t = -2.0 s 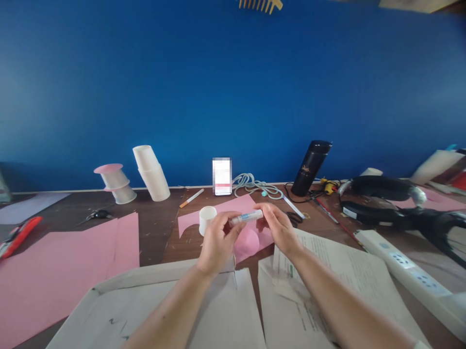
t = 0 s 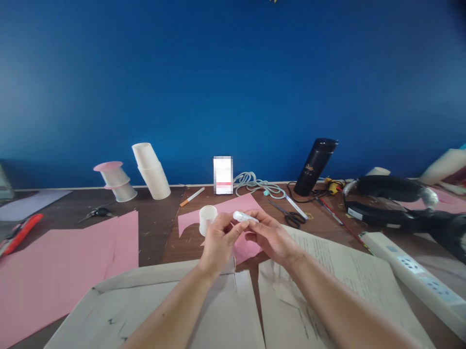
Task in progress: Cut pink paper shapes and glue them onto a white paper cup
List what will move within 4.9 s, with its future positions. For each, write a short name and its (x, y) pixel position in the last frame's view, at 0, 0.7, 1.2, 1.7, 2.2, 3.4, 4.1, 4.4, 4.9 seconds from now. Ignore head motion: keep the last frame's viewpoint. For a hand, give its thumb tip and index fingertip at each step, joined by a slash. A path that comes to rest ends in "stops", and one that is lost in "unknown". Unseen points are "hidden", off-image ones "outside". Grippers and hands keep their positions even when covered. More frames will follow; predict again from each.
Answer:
small clear glue bottle: (246, 219) (241, 225) (241, 226) (242, 227) (241, 228) (238, 227) (240, 225) (239, 225) (236, 223)
white glue cap with applicator: (238, 215) (245, 224) (247, 226) (248, 228) (247, 228) (244, 225) (248, 225) (246, 224) (257, 217)
left hand: (243, 221)/(242, 219) (240, 227)/(245, 216) (241, 229)/(247, 217) (238, 231)/(245, 218) (238, 231)/(245, 221) (236, 230)/(245, 219) (236, 229)/(243, 221) (238, 229)/(243, 221) (238, 226)/(240, 218)

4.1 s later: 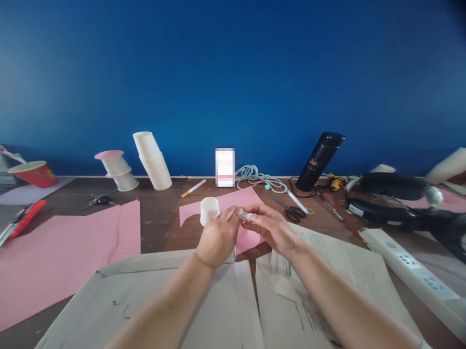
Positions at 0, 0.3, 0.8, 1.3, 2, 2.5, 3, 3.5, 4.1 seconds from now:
small clear glue bottle: (242, 216) (241, 216) (239, 215) (180, 182) (179, 203) (178, 206) stops
white glue cap with applicator: (249, 216) (247, 216) (258, 210) (258, 208) (253, 212) (252, 213) (250, 214) (248, 217) (245, 217)
left hand: (237, 221)/(244, 212) (239, 220)/(244, 213) (239, 218)/(241, 210) (189, 189)/(183, 180) (181, 204)/(180, 204) (182, 208)/(180, 203) (185, 191)/(178, 186) (248, 222)/(250, 209) (247, 217)/(245, 214)
right hand: (252, 214)/(247, 211) (250, 215)/(246, 212) (260, 210)/(255, 210) (261, 208)/(257, 201) (256, 212)/(250, 207) (255, 213)/(250, 208) (252, 214)/(247, 209) (251, 217)/(244, 211) (251, 217)/(244, 212)

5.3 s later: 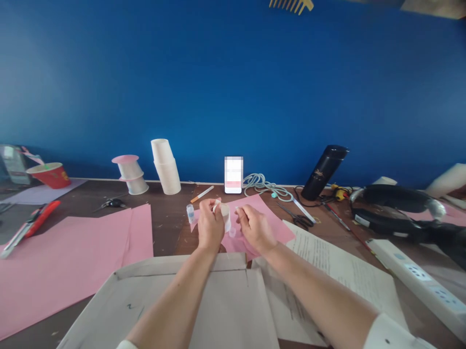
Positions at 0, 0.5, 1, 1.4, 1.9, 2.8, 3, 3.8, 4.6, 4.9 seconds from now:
white glue cap with applicator: (216, 207) (216, 207) (217, 208) (217, 208) (216, 208) (217, 208) (217, 208) (233, 210) (252, 201) (249, 203)
left hand: (218, 205)/(217, 202) (219, 205)/(217, 202) (220, 205)/(218, 203) (221, 205)/(218, 203) (220, 206)/(218, 203) (220, 206)/(219, 203) (220, 205)/(218, 203) (236, 214)/(237, 204) (235, 222)/(215, 196) (235, 225)/(220, 198)
right hand: (239, 211)/(237, 218) (237, 209)/(239, 212) (235, 211)/(238, 216) (236, 213)/(240, 218) (236, 213)/(240, 219) (234, 214)/(237, 224) (247, 206)/(247, 214) (239, 208)/(237, 208) (252, 200)/(250, 202) (251, 203)/(246, 201)

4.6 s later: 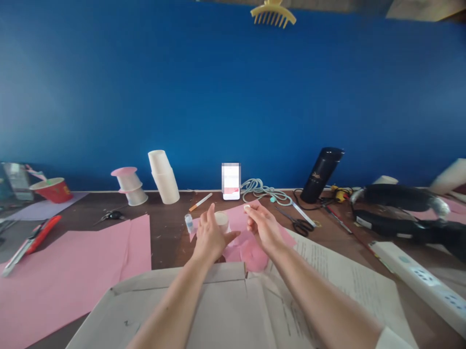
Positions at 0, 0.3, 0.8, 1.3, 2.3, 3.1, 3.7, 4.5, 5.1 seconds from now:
white glue cap with applicator: (247, 207) (245, 210) (239, 216) (238, 217) (237, 217) (237, 217) (237, 217) stops
left hand: (232, 230)/(211, 204) (232, 233)/(217, 206) (233, 234)/(221, 207) (233, 234)/(222, 208) (232, 234)/(226, 213) (232, 233)/(228, 217) (233, 234)/(227, 216) (233, 234)/(226, 215) (232, 229)/(223, 213)
right hand: (247, 207)/(245, 209) (246, 210)/(242, 208) (241, 215)/(238, 214) (238, 217)/(235, 215) (235, 215)/(236, 218) (233, 214)/(235, 220) (235, 212)/(236, 216) (245, 209)/(243, 210) (242, 213)/(242, 210)

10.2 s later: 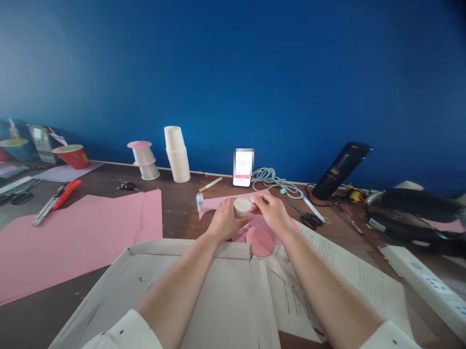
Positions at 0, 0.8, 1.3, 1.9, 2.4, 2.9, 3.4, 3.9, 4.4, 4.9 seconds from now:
right hand: (254, 196)/(251, 201) (253, 197)/(250, 199) (249, 197)/(247, 199) (254, 194)/(253, 200) (250, 197)/(248, 200) (256, 195)/(253, 199) (257, 199)/(254, 193) (259, 199)/(257, 192) (258, 197)/(255, 192) (255, 202)/(252, 196)

